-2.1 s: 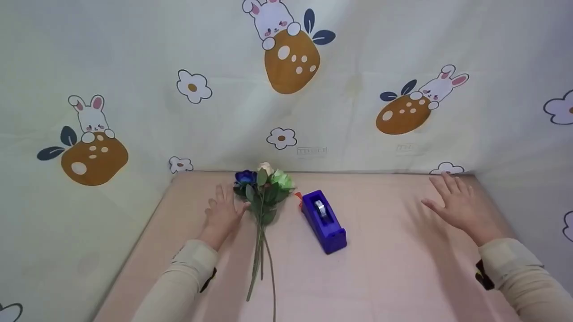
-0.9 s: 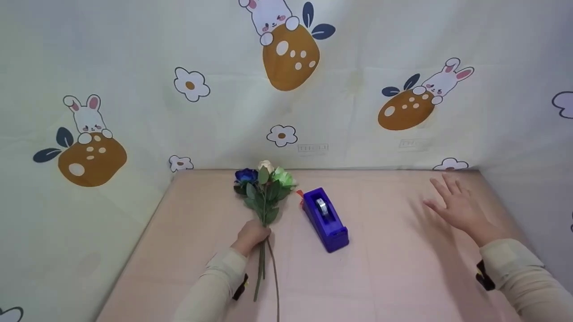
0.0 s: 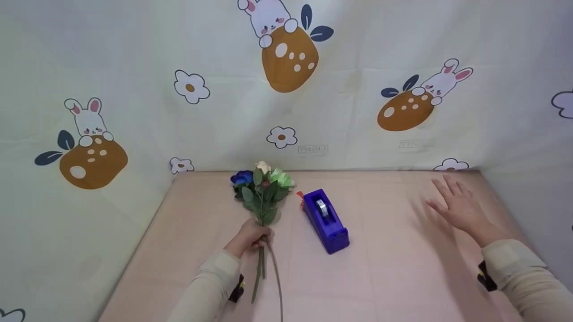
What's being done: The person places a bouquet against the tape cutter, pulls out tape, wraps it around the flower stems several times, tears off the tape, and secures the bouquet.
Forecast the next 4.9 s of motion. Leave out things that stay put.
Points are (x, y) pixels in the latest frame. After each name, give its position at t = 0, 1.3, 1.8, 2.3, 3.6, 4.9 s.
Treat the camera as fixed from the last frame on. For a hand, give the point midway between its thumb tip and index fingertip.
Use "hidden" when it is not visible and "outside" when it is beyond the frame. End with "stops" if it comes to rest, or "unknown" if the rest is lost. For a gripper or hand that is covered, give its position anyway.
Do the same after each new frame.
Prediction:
bouquet of artificial roses: (263, 205) (282, 175) (336, 184) (395, 238) (406, 284) (407, 283)
left hand: (264, 236) (267, 209) (302, 212) (345, 252) (365, 290) (282, 210)
right hand: (426, 193) (432, 196) (448, 198) (475, 201) (481, 205) (448, 186)

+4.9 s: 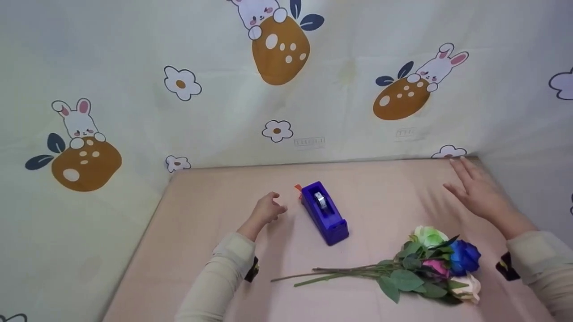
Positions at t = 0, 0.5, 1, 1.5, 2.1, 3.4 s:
left hand: (280, 205) (305, 206) (311, 198) (318, 191) (316, 219) (321, 225)
right hand: (445, 173) (452, 176) (455, 178) (456, 178) (442, 180) (335, 220)

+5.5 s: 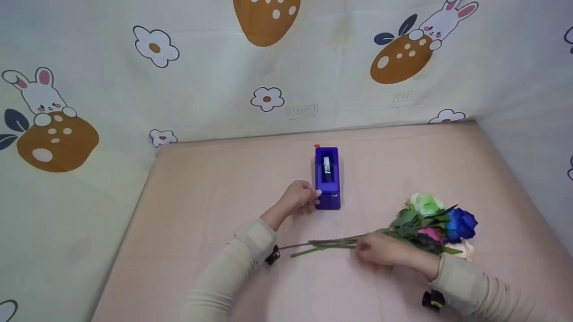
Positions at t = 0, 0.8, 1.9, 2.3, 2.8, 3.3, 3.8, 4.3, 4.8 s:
bouquet of artificial roses: (406, 237) (406, 237) (407, 238) (408, 231) (409, 226) (404, 207) (399, 192) (401, 184) (403, 186)
left hand: (313, 197) (314, 198) (324, 233) (334, 256) (336, 253) (335, 247) (340, 243) (340, 239) (345, 241)
right hand: (350, 253) (340, 249) (343, 252) (344, 251) (346, 248) (353, 251) (358, 217) (356, 210) (357, 216)

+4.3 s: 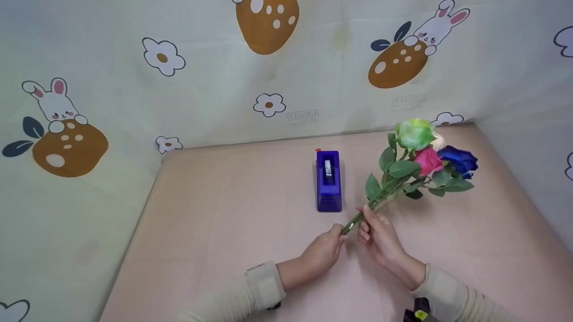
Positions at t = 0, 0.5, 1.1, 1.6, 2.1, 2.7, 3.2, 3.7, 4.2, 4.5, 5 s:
bouquet of artificial roses: (400, 183) (403, 186) (400, 189) (396, 183) (399, 184) (399, 180) (399, 187) (398, 185) (395, 182) (388, 175) (390, 175)
left hand: (342, 240) (347, 241) (352, 238) (350, 235) (345, 234) (341, 234) (337, 231) (336, 230) (335, 226) stops
right hand: (357, 210) (359, 217) (359, 219) (356, 216) (356, 216) (355, 211) (353, 212) (349, 210) (345, 206) stops

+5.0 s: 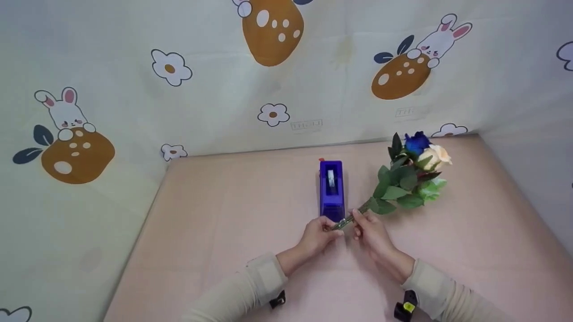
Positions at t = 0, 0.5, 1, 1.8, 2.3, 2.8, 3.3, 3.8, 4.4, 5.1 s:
bouquet of artificial roses: (394, 186) (392, 184) (397, 185) (394, 188) (390, 185) (387, 185) (388, 186) (388, 189) (385, 197) (384, 200)
left hand: (336, 235) (338, 234) (336, 228) (333, 225) (330, 224) (330, 224) (328, 225) (323, 215) stops
right hand: (348, 214) (346, 215) (348, 211) (342, 211) (342, 211) (335, 214) (333, 216) (331, 217) (328, 223) (328, 224)

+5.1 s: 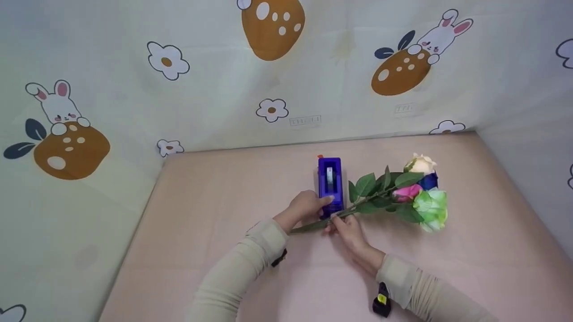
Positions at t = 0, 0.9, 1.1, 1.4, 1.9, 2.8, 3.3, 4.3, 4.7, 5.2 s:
bouquet of artificial roses: (383, 196) (388, 198) (397, 196) (404, 187) (408, 173) (415, 175) (411, 170) (385, 159) (362, 153) (290, 147)
left hand: (324, 208) (319, 211) (322, 224) (331, 230) (342, 231) (343, 227) (344, 228) (349, 228) (344, 224) (288, 201)
right hand: (327, 220) (328, 224) (337, 221) (350, 213) (357, 213) (356, 205) (352, 209) (349, 211) (341, 207) (414, 180)

